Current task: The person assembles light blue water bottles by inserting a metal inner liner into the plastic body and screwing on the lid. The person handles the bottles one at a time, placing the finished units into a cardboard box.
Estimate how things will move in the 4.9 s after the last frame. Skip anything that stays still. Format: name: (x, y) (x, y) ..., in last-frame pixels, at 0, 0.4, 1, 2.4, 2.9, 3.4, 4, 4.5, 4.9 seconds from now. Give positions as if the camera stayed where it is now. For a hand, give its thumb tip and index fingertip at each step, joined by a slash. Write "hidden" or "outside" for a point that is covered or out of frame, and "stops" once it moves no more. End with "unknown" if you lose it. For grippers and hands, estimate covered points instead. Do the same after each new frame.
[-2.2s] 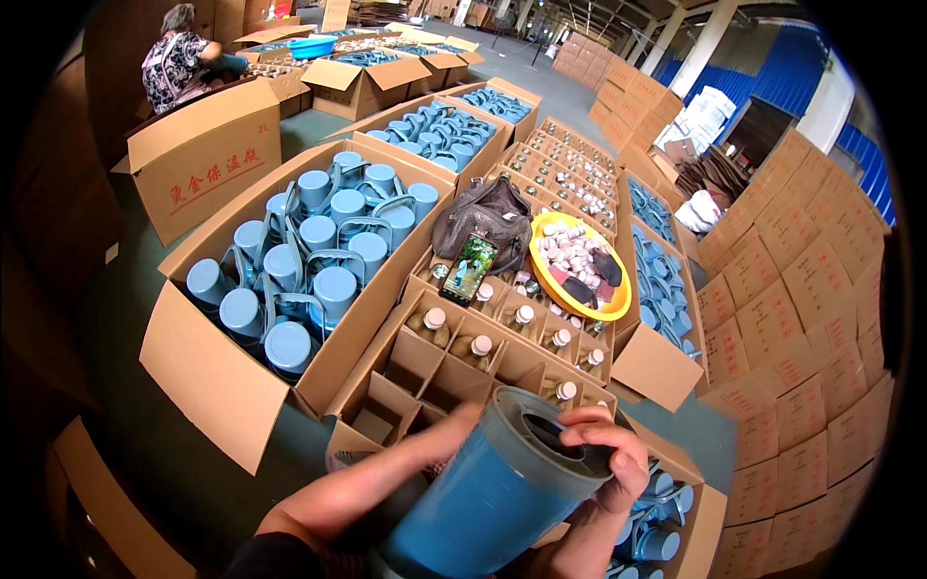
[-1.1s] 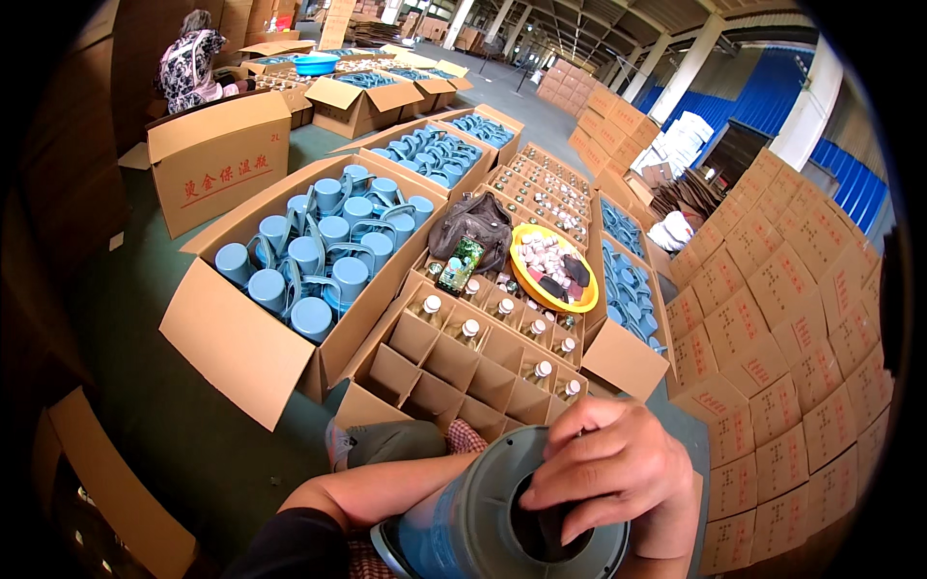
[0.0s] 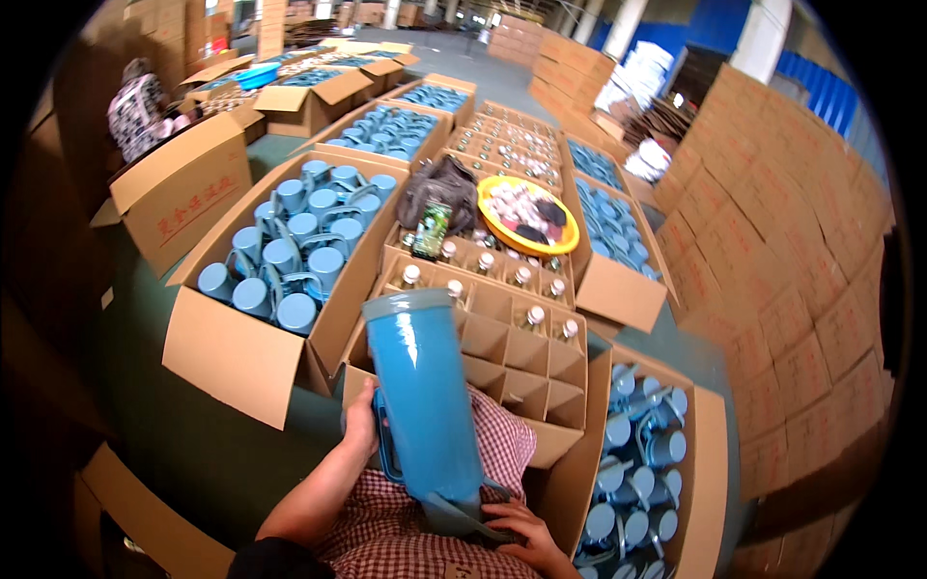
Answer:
light blue thermos bottle: (424, 405) (461, 402) (688, 437) (550, 397) (639, 443) stops
light blue cup cap: (455, 517) (494, 501) (675, 520) (510, 481) (588, 472) (679, 521) (696, 524) (660, 496) (631, 461)
left hand: (366, 375)/(389, 388) (390, 372)/(408, 383) (563, 415)/(567, 429) (537, 417)/(550, 421) (614, 440)/(620, 451) (617, 443)/(623, 461) (613, 454)/(614, 457) (628, 474)/(632, 466) (612, 454)/(611, 453)
right hand: (494, 548)/(493, 524) (498, 518)/(518, 518) (707, 527)/(709, 536) (609, 454)/(611, 455) (662, 457)/(660, 458) (648, 444)/(641, 441) (694, 516)/(708, 512) (673, 510)/(670, 495) (607, 478)/(647, 450)

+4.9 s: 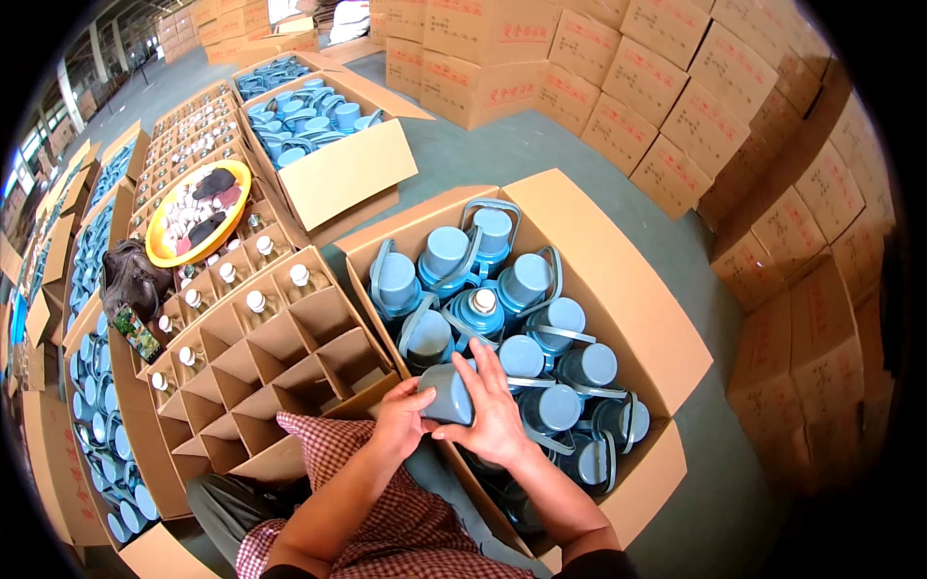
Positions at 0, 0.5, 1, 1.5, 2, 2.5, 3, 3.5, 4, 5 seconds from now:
light blue cup cap: (446, 395) (481, 294) (484, 305) stops
light blue thermos bottle: (556, 324) (556, 324) (539, 279) (508, 262) (210, 486) (176, 526) (163, 518) stops
gray round screw-on base lid: hidden hidden hidden hidden (168, 353) (144, 421) (128, 424) (120, 431) stops
left hand: (431, 387)/(437, 377) (384, 415)/(390, 398) (376, 412)/(381, 397) (381, 384)/(396, 378) (242, 449)/(262, 436) (226, 469)/(240, 452) (224, 467)/(233, 456) stops
right hand: (442, 428)/(460, 360) (473, 316)/(487, 277) (552, 279)/(568, 272) (642, 217)/(639, 211) outside (131, 413)/(160, 409) (117, 419)/(142, 417) (111, 430)/(132, 422) stops

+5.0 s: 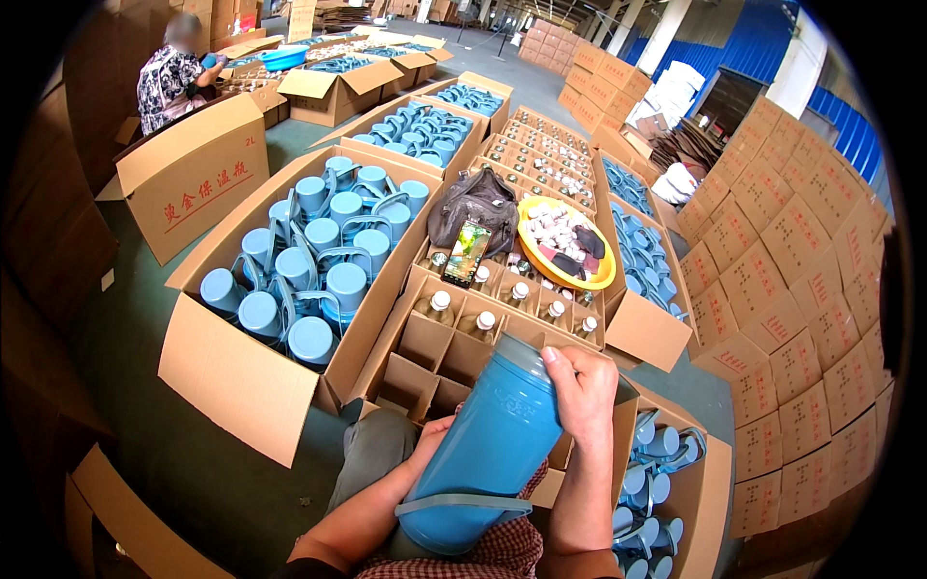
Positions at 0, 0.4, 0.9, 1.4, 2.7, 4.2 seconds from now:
light blue thermos bottle: (487, 449) (490, 450) (490, 449) (490, 447) (489, 447) (491, 413)
gray round screw-on base lid: (527, 356) (530, 358) (531, 358) (530, 356) (529, 356) (452, 308)
left hand: (463, 425)/(478, 421) (463, 426)/(477, 425) (463, 425)/(477, 424) (464, 424)/(478, 424) (464, 425)/(478, 424) (431, 301)/(437, 285)
right hand: (545, 353)/(552, 367) (547, 354)/(552, 366) (548, 354)/(552, 368) (548, 352)/(553, 366) (544, 352)/(549, 365) (521, 305)/(462, 294)

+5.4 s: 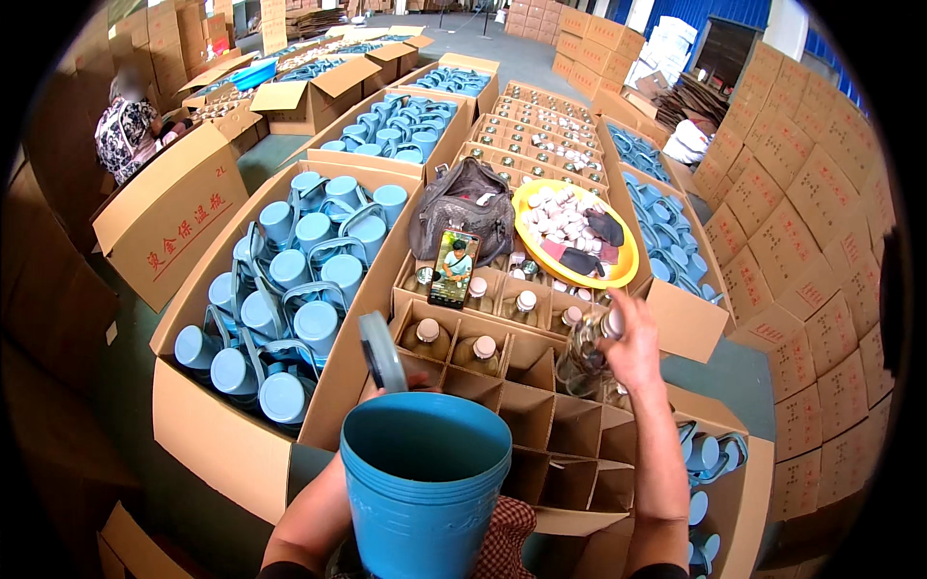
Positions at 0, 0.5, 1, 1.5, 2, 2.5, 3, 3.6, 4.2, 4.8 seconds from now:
light blue thermos bottle: (426, 492) (426, 492) (426, 492) (426, 492) (426, 492) (468, 536) (479, 534) (483, 526) (478, 555) outside
gray round screw-on base lid: (382, 355) (361, 319) (319, 324) (230, 312) (263, 92) (324, 481) (349, 323) (488, 408) (511, 469) (493, 468)
shiny metal inner liner: (587, 352) (498, 299) (479, 328) (379, 322) (406, 258) (497, 442) (489, 458) (498, 450) hidden hidden
left hand: (394, 386)/(424, 379) (386, 320)/(416, 296) (345, 318)/(360, 297) (248, 313)/(257, 290) (248, 110)/(281, 90) (442, 462)/(504, 402) (287, 318)/(301, 292) (477, 480)/(470, 395) (483, 552)/(507, 500) (506, 548)/(488, 519)
right hand: (606, 341)/(612, 291) (565, 377)/(568, 303) (583, 343)/(608, 287) (558, 374)/(511, 240) (563, 288)/(496, 270) (576, 428)/(514, 361) (524, 482)/(476, 447) (599, 366)/(552, 354) (633, 453)/(571, 451) (603, 525)/(557, 463)

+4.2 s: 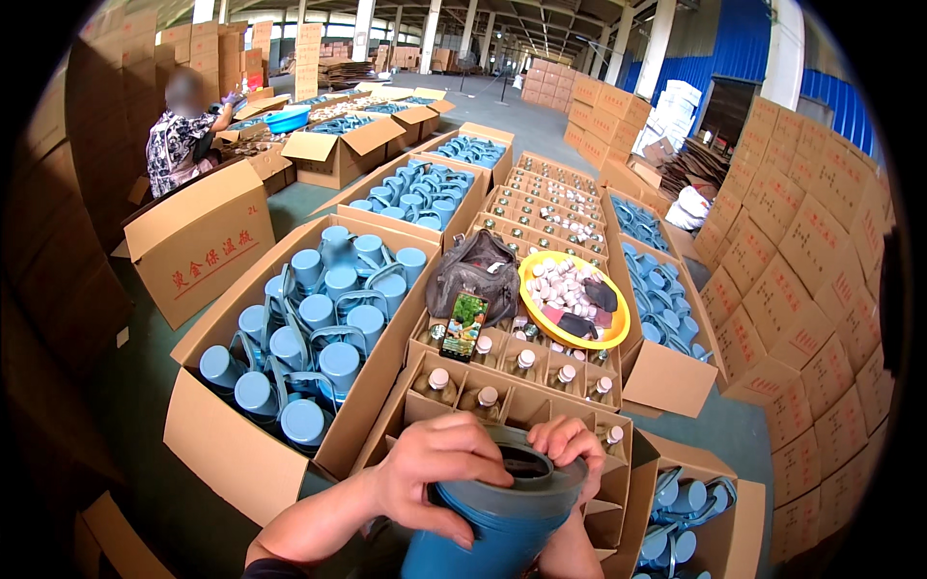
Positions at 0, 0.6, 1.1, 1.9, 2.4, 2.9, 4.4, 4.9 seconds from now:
light blue thermos bottle: (481, 536) (468, 558) (466, 550) (458, 527) (417, 527) (441, 521) outside (421, 527)
gray round screw-on base lid: (510, 466) (497, 462) (504, 462) (514, 446) (492, 435) (472, 426) (567, 522) (391, 425)
left hand: (487, 524)/(507, 480) (504, 531)/(492, 499) (511, 511)/(499, 471) (528, 470)/(517, 447) (529, 472)/(522, 445) (540, 491)/(532, 455) (471, 514)/(484, 516) (369, 483)/(394, 495)
right hand: (607, 462)/(558, 463) (580, 501)/(547, 469) (596, 419)/(547, 446) (587, 405)/(526, 378) (574, 440)/(512, 391) (584, 410)/(524, 393) (586, 518)/(587, 491) outside

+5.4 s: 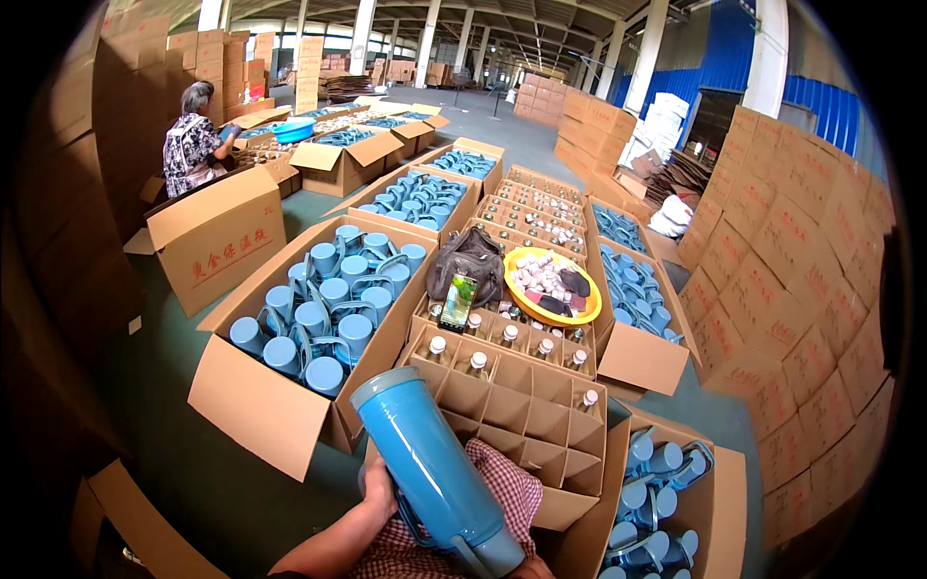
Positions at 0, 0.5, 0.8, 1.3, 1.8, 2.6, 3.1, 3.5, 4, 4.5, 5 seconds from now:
light blue thermos bottle: (427, 463) (561, 457) (700, 485) (701, 520) (699, 506) (685, 507) stops
gray round screw-on base lid: (385, 385) (532, 388) (698, 421) hidden hidden hidden hidden hidden hidden hidden hidden
light blue thermos bottle: (639, 452) (639, 452) (639, 452) (639, 452) (639, 452) (639, 452) (638, 454) (674, 431) (534, 424) (519, 478) (454, 435)
left hand: (380, 448)/(400, 450) (466, 434)/(479, 449) (485, 457)/(493, 464) (469, 473)/(474, 476) (471, 480)/(474, 482) (460, 478)/(461, 481) (473, 484)/(472, 486) (488, 468)/(491, 471) (485, 407)/(507, 420) (491, 443)/(500, 458) (431, 328)/(481, 334)
right hand: outside/(503, 568) (615, 540)/(598, 543) (715, 571)/(703, 574) (732, 528)/(740, 529) (733, 499)/(741, 488) (661, 481)/(663, 460) (646, 471)/(649, 462) (732, 403)/(741, 398) (572, 547)/(600, 529) (595, 409)/(605, 379) (486, 390)/(470, 367)

